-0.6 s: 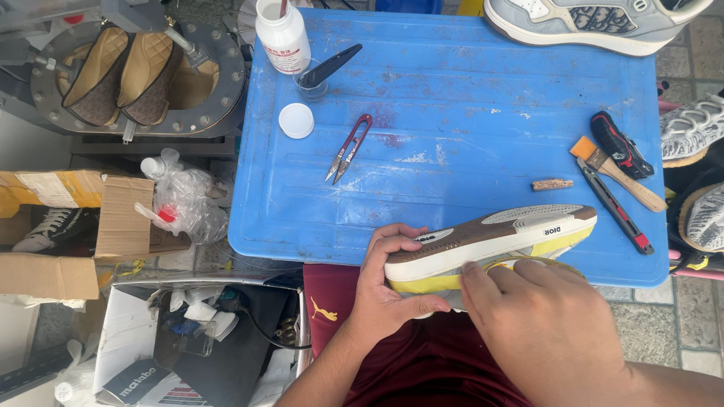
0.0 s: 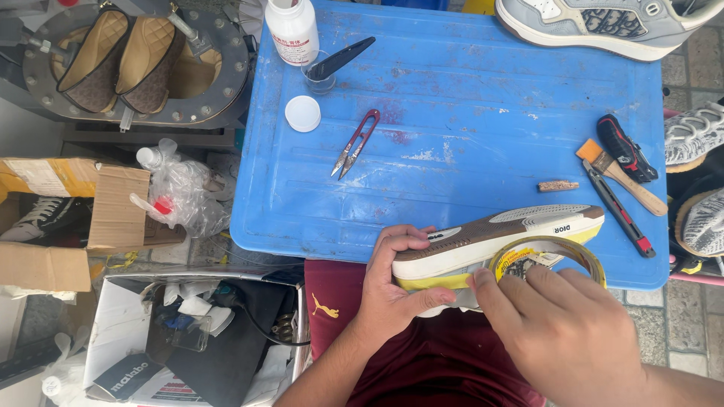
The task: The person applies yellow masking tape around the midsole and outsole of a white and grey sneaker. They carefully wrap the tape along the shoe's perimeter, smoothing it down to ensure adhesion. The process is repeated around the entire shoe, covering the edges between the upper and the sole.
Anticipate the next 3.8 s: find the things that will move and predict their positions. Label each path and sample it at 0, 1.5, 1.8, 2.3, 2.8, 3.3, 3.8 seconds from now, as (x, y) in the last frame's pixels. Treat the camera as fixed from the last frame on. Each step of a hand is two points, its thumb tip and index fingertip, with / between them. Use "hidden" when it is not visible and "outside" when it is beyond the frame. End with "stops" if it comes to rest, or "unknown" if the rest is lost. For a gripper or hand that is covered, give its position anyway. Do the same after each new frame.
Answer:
roll of yellow masking tape: (547, 271) (550, 274) (550, 274) (551, 275) (539, 292) (554, 287) (555, 288)
left hand: (453, 299)/(425, 243) (447, 285)/(425, 252) (440, 285)/(424, 251) (427, 284)/(426, 248) (449, 284)/(441, 254) (445, 290)/(439, 263) (446, 294)/(439, 267)
right hand: (505, 305)/(485, 271) (499, 287)/(502, 289) (495, 285)/(501, 290) (473, 282)/(497, 289) (527, 356)/(492, 303) (518, 334)/(484, 283) (514, 325)/(485, 288)

